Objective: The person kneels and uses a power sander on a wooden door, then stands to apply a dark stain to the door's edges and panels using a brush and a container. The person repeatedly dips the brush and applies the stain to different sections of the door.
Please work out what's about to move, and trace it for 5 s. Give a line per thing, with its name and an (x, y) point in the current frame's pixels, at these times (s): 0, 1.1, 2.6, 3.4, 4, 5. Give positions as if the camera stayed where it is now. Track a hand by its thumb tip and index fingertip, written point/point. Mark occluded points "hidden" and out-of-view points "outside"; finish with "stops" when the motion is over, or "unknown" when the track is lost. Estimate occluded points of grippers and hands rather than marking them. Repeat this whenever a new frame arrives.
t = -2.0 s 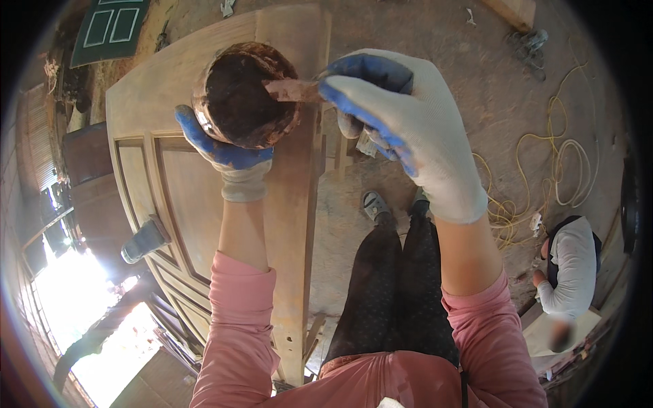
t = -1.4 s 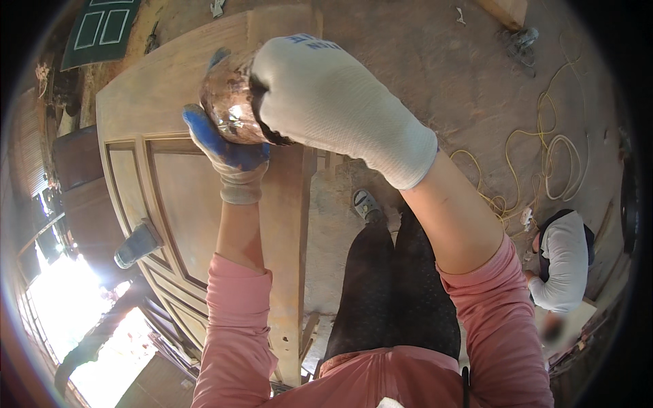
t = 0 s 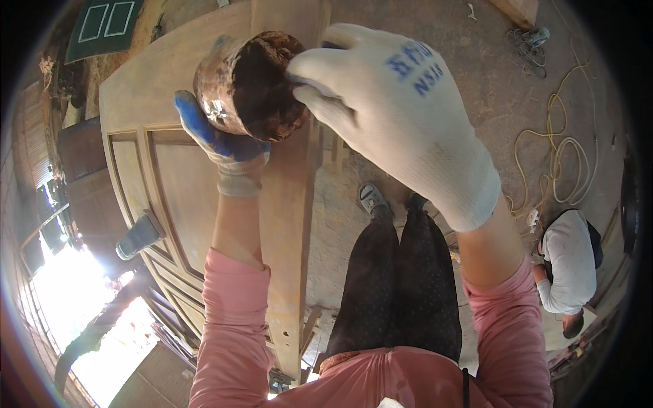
round brown-stained container: (252, 87) (260, 75) (217, 85) (203, 86) (207, 88) (197, 95)
narrow flat stain applicator: (291, 79) (376, 88) (331, 154) (324, 155) (321, 146) (334, 115)
left hand: (168, 98)/(218, 51) (204, 93)/(187, 65) (243, 93)/(229, 52) (190, 91)/(204, 56) (189, 93)/(194, 55) (193, 93)/(211, 56)
right hand: (308, 87)/(303, 66) (397, 94)/(385, 89) (337, 168)/(332, 139) (333, 172)/(326, 141) (332, 169)/(326, 142) (341, 136)/(337, 103)

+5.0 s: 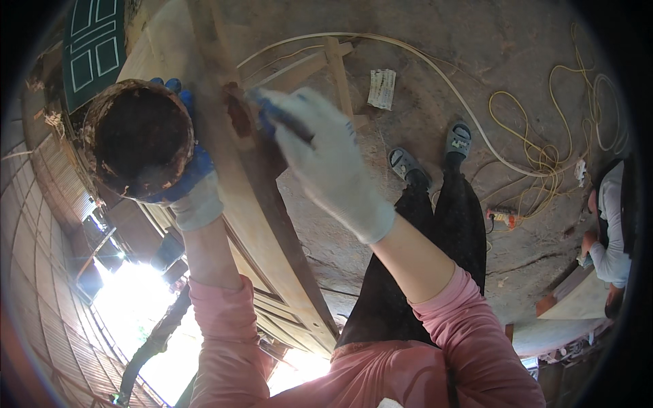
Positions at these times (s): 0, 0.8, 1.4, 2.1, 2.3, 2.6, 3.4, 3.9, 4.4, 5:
round brown-stained container: (138, 140) (143, 135) (143, 134) (150, 126) (163, 122) (183, 109) (171, 111) (186, 101) (181, 104) (186, 107)
narrow flat stain applicator: (265, 107) (271, 151) (289, 163) (276, 162) (310, 134) (180, 104) (153, 123) (138, 135) (162, 90) (188, 115)
left hand: (128, 146)/(141, 96) (127, 140)/(138, 99) (118, 150)/(135, 99) (123, 162)/(142, 103) (115, 160)/(136, 101) (122, 153)/(147, 95) (130, 146)/(144, 91) (126, 145)/(150, 90) (118, 154)/(145, 89) (119, 155)/(146, 89)
right hand: (284, 128)/(264, 92) (282, 170)/(265, 143) (303, 173)/(285, 146) (286, 171)/(272, 141) (309, 164)/(298, 133) (218, 116)/(206, 86) (176, 131)/(175, 121) (133, 130)/(154, 114) (166, 88)/(184, 64) (215, 119)/(199, 107)

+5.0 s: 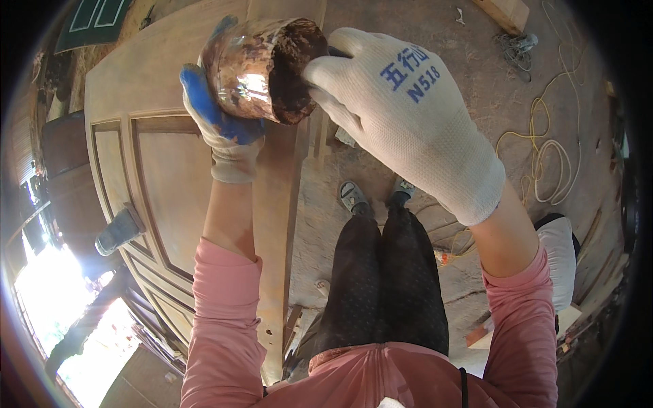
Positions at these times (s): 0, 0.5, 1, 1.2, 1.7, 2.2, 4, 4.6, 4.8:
round brown-stained container: (262, 71) (257, 69) (256, 68) (255, 67) (229, 66) (204, 87) (196, 100) stops
narrow flat stain applicator: (303, 75) hidden hidden hidden (386, 32) (328, 47) (322, 26) (333, 26) (319, 46)
left hand: (178, 76)/(223, 36) (207, 77)/(208, 50) (225, 76)/(200, 46) (244, 81)/(185, 68) (162, 87)/(186, 51) (148, 101)/(195, 44) (167, 97)/(188, 54) (179, 88)/(185, 55) (184, 90)/(187, 57)
right hand: (323, 90)/(321, 75) (335, 97)/(315, 60) (341, 86)/(323, 41) (321, 85)/(310, 50) (407, 29)/(391, 30) (336, 62)/(330, 51) (334, 46)/(326, 27) (336, 46)/(330, 28) (322, 63)/(317, 42)

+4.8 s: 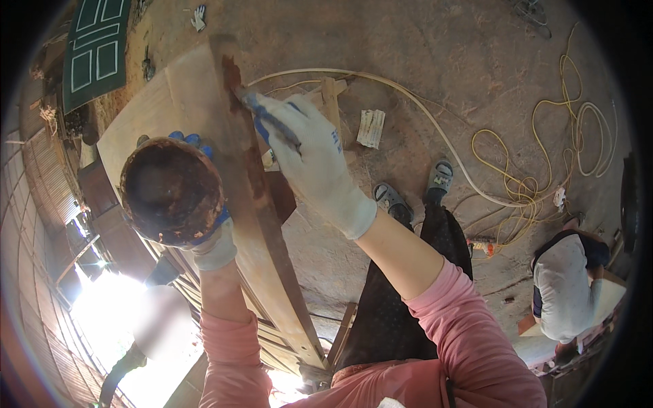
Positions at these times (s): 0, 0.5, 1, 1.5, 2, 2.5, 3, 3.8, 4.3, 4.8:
round brown-stained container: (172, 192) (165, 189) (162, 189) (163, 191) (162, 194) (164, 197) (163, 203) (160, 202) stops
narrow flat stain applicator: (257, 108) (254, 77) (275, 113) (262, 136) (256, 97) (254, 106) (252, 112) (246, 107) (263, 78) (258, 71)
left hand: (159, 193)/(155, 152) (138, 200)/(148, 149) (147, 194)/(151, 150) (135, 195)/(151, 147) (143, 193)/(150, 150) (164, 180)/(150, 149) (163, 183)/(149, 148) (146, 202)/(162, 148) (154, 204)/(161, 147) (151, 193)/(157, 145)
right hand: (267, 128)/(254, 103) (268, 100)/(258, 75) (281, 133)/(269, 106) (274, 147)/(262, 119) (283, 94)/(266, 95) (268, 116)/(264, 94) (261, 95)/(252, 110) (251, 124)/(249, 101) (267, 111)/(264, 92) (264, 93)/(258, 74)

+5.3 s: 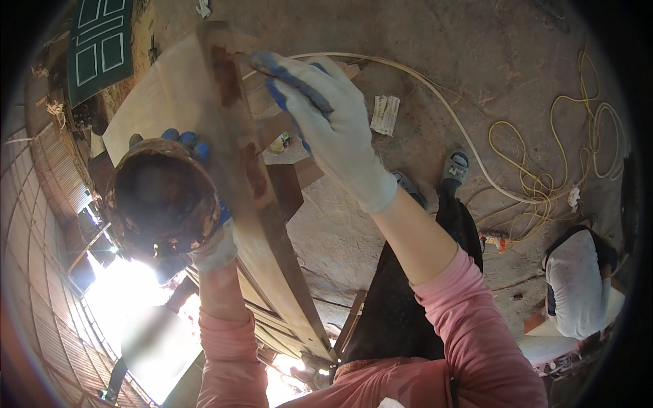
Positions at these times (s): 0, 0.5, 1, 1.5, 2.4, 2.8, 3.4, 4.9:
round brown-stained container: (162, 200) (159, 206) (159, 205) (168, 195) (227, 130) outside hidden hidden
narrow flat stain applicator: (263, 66) (253, 61) (245, 90) (255, 70) hidden hidden hidden hidden
left hand: (157, 194)/(159, 145) (161, 198)/(153, 149) (199, 179)/(182, 145) (143, 199)/(151, 146) (176, 153)/(202, 117) (168, 25)/outside unknown
right hand: (280, 104)/(267, 76) (286, 97)/(265, 71) (274, 117)/(256, 92) (272, 100)/(255, 68) unknown

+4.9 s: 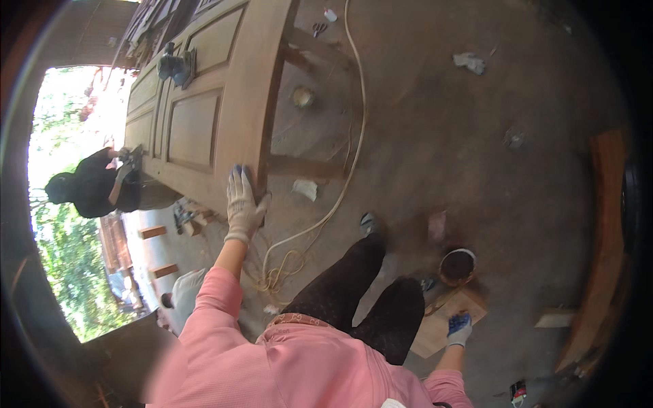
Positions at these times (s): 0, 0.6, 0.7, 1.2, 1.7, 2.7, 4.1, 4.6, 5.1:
left hand: (268, 195)/(243, 167) (277, 202)/(259, 177) (275, 202)/(257, 179) (301, 32)/(262, 31) outside (279, 8)/(263, 6) (292, 14)/(269, 20) outside (372, 16)/(371, 32)
right hand: (468, 312)/(463, 308) (495, 194)/(492, 194) (497, 162)/(494, 163) (482, 93)/(478, 96) (487, 118)/(487, 123) (326, 62)/(319, 54) outside outside outside

